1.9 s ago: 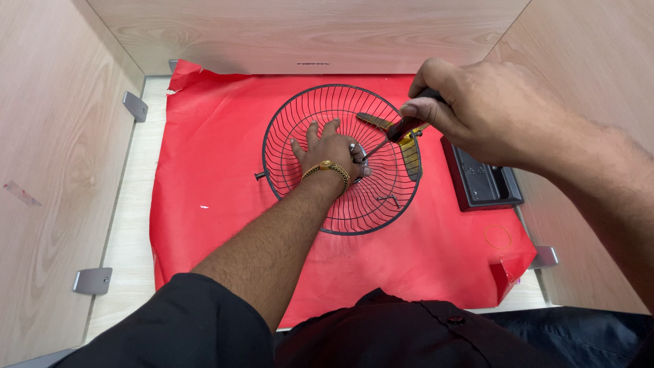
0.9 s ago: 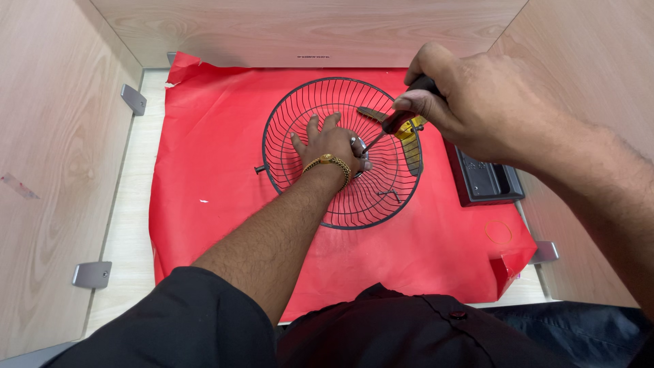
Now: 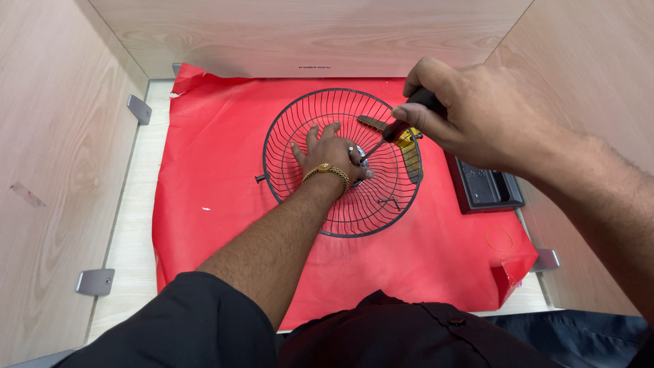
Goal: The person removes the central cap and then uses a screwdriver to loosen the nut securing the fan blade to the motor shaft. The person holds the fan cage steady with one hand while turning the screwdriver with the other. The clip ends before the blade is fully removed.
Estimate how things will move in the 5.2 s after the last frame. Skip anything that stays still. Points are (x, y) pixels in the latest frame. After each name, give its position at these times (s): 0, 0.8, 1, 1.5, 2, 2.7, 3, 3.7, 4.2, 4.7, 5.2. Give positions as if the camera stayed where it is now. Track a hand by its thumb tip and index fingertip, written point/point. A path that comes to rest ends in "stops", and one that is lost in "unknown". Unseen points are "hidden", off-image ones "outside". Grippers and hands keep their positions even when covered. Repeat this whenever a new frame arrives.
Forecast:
black-handled screwdriver: (396, 129) (426, 140) (415, 154) (407, 160) (407, 160) (407, 160) (398, 156) (478, 118) (406, 122) (388, 136) (371, 135)
black wire fan cage with motor: (343, 163) (345, 161) (345, 161) (345, 161) (345, 161) (346, 147) (344, 153) (345, 159) stops
small metal screw: hidden (372, 124) (379, 130) (395, 136) (410, 140) hidden hidden hidden hidden hidden hidden
left hand: (372, 183)/(356, 164) (385, 127)/(381, 126) (388, 139)/(379, 131) (394, 142)/(391, 137) (408, 136)/(401, 127) (359, 164)/(342, 147) (357, 160)/(343, 147) (356, 183)/(345, 145) stops
right hand: (406, 112)/(422, 93) (441, 151)/(466, 147) (430, 180)/(451, 169) (446, 137)/(448, 142) (413, 144)/(416, 146) (426, 159)/(439, 158) (404, 188)/(423, 172) (485, 103)/(509, 93) (424, 97)/(456, 63) (405, 107)/(432, 78) (382, 99)/(397, 78)

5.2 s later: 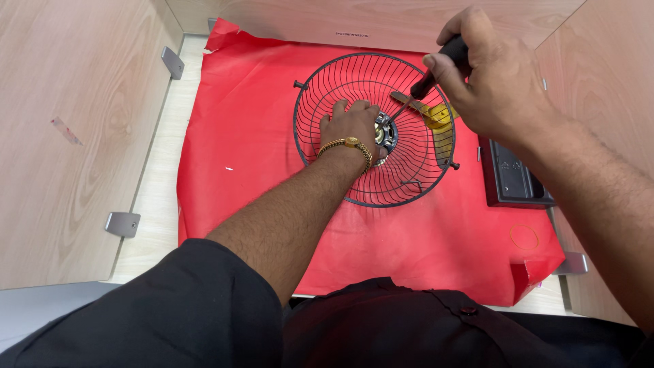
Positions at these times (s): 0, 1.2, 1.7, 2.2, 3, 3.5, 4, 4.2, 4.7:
black-handled screwdriver: (425, 84) (428, 89) (433, 88) (441, 81) (467, 71) (462, 78) (457, 79) (452, 79) (445, 80)
right hand: (430, 60)/(451, 37) (426, 64)/(439, 42) (436, 54)/(455, 43) (442, 56)/(473, 47) (450, 85)/(446, 65) (453, 87)/(446, 68) (452, 79)/(444, 69) (449, 61)/(473, 39) (442, 65)/(469, 44)

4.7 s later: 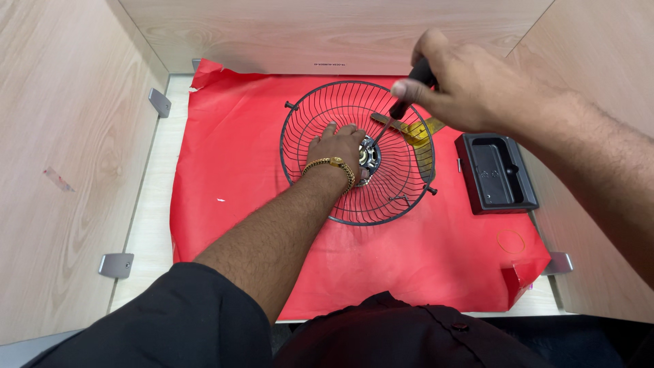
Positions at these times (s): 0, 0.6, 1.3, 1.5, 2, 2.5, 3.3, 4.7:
right hand: (408, 89)/(431, 69) (418, 82)/(441, 75) (406, 107)/(401, 97) (406, 80)/(420, 70) (429, 106)/(419, 82) (408, 107)/(397, 96) (410, 78)/(446, 79) (410, 109)/(401, 93)

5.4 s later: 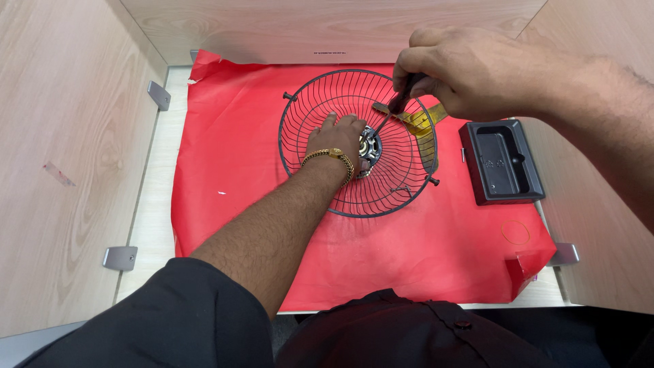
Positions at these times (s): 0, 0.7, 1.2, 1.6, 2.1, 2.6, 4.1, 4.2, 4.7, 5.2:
right hand: (412, 96)/(403, 85) (405, 108)/(416, 74) (414, 100)/(399, 89) (409, 74)/(426, 60) (407, 67)/(447, 75) (399, 81)/(412, 52) (405, 75)/(427, 63) (406, 88)/(408, 71) (399, 71)/(430, 61) (397, 63)/(426, 51)

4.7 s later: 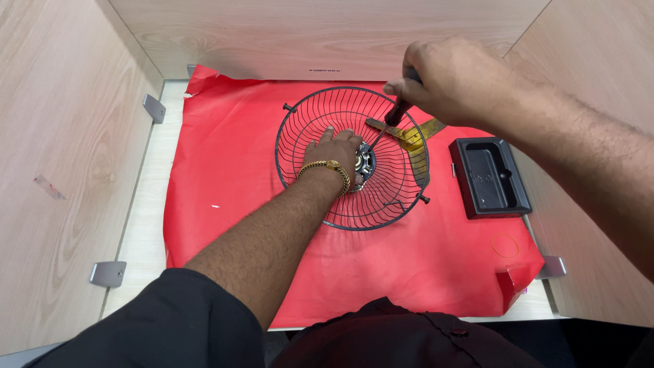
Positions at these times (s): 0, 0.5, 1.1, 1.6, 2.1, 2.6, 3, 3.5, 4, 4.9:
right hand: (390, 90)/(419, 81) (388, 82)/(415, 72) (381, 85)/(404, 61) (400, 101)/(391, 85) (400, 116)/(389, 109) (401, 118)/(395, 108) (395, 72)/(437, 83) (400, 77)/(419, 72) (393, 116)/(389, 85) (405, 93)/(404, 81)

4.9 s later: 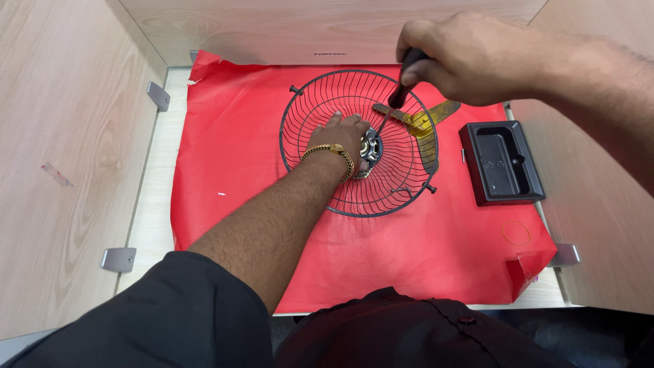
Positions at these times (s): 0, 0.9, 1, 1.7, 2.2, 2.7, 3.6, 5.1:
right hand: (414, 72)/(414, 60) (412, 66)/(434, 40) (418, 62)/(450, 56) (423, 71)/(419, 62) (418, 69)/(435, 58) (407, 64)/(436, 58) (408, 84)/(399, 69) (417, 63)/(442, 60)

